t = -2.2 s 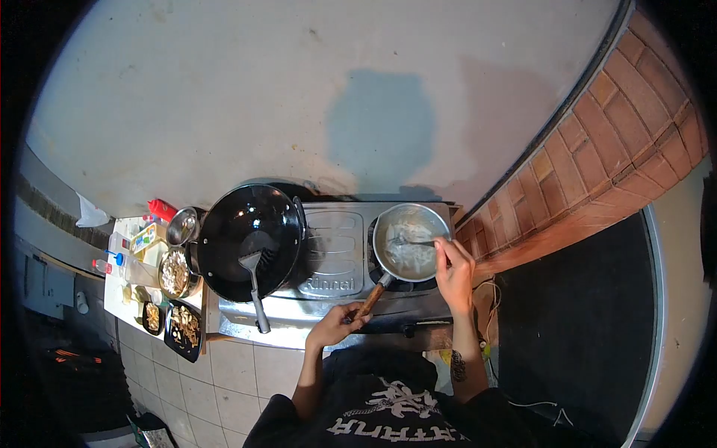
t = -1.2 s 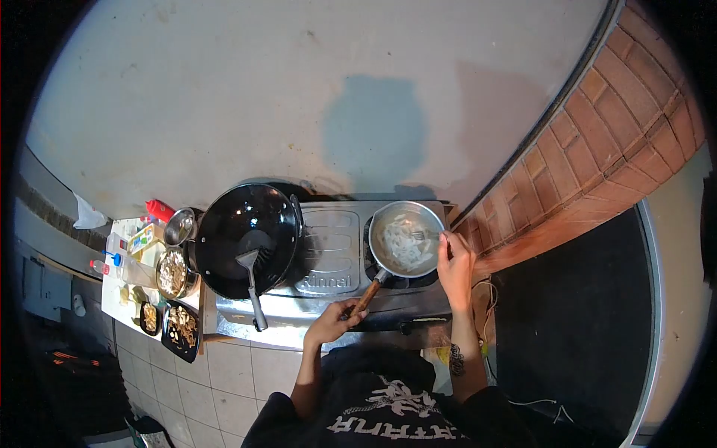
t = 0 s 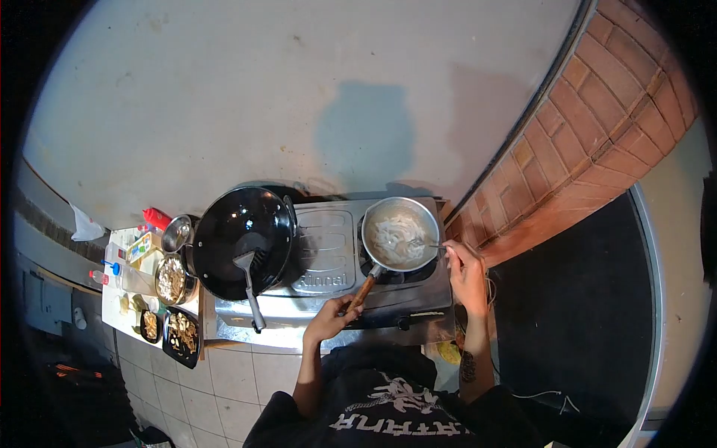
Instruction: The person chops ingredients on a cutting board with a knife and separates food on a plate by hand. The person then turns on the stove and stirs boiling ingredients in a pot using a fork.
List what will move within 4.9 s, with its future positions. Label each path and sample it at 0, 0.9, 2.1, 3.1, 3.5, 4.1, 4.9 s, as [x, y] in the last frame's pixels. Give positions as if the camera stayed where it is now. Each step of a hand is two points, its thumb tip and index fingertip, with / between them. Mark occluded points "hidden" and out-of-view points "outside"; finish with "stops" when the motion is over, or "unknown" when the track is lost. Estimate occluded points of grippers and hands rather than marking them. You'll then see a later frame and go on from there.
metal fork: [432, 245] [423, 234] [430, 251] [413, 231] [422, 258] [411, 251] [423, 260]
right hand: [451, 248]/[448, 243] [444, 244]/[439, 235] [447, 253]/[443, 247] [432, 238]/[427, 231] [442, 257]/[437, 252] [433, 254]/[428, 248] [444, 259]/[439, 253]

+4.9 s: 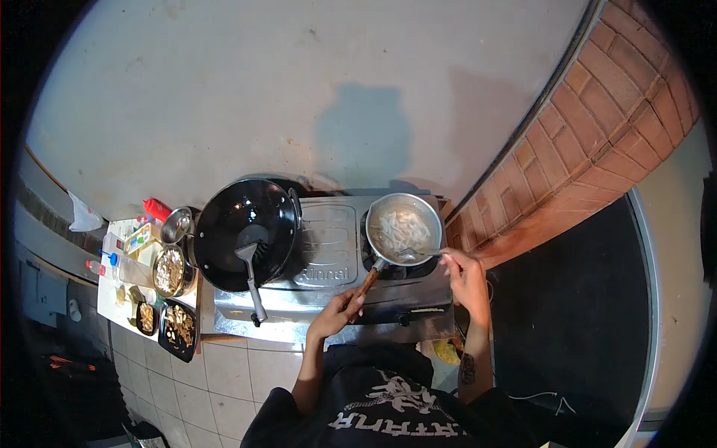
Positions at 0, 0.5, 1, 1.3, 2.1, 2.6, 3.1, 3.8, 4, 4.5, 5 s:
metal fork: [427, 254] [424, 248] [429, 255] [441, 240] [416, 254] [422, 224] [430, 247] [419, 255] [440, 241] [421, 254] [420, 236]
right hand: [447, 253]/[443, 248] [446, 246]/[440, 244] [455, 252]/[446, 252] [465, 248]/[460, 246] [440, 252]/[435, 251] [438, 224]/[436, 222] [453, 243]/[448, 238] [442, 255]/[436, 250] [457, 244]/[453, 239] [445, 255]/[438, 249] [441, 241]/[436, 235]

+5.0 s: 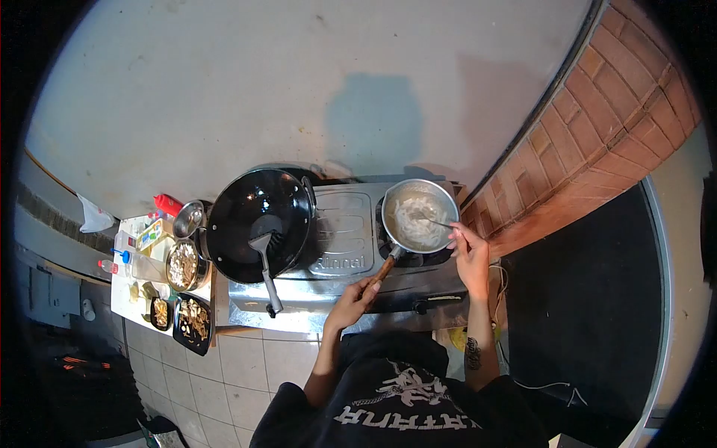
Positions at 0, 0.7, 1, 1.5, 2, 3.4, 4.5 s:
metal fork: [437, 223] [436, 242] [431, 241] [434, 234] [444, 233] [451, 232] [453, 222]
right hand: [458, 228]/[453, 222] [462, 239]/[456, 237] [459, 240]/[452, 237] [472, 238]/[463, 236] [479, 239]/[472, 234] [474, 235]/[471, 231] [475, 227]/[470, 223]

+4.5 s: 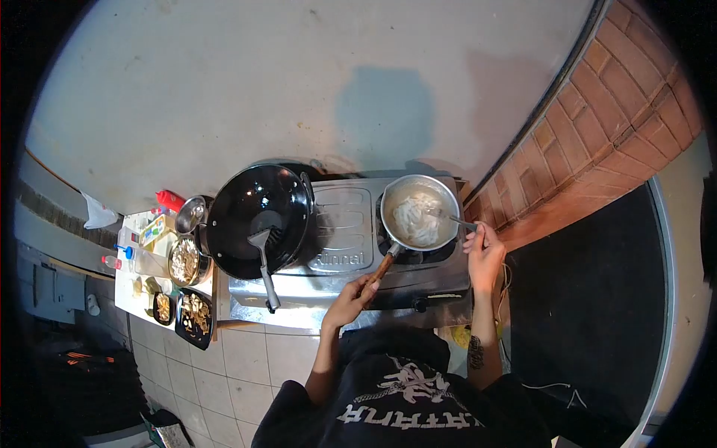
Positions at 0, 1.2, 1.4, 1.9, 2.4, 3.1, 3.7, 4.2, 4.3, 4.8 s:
metal fork: [454, 220] [466, 233] [443, 223] [454, 228] [455, 242] [457, 240] [445, 243] [435, 235] [438, 240] [440, 226]
right hand: [476, 225]/[471, 221] [484, 234]/[479, 227] [465, 235]/[459, 227] [478, 232]/[474, 226] [480, 239]/[475, 235] [481, 238]/[476, 233] [471, 243]/[466, 238] [459, 241]/[453, 234] [464, 242]/[459, 235] [466, 236]/[462, 228]

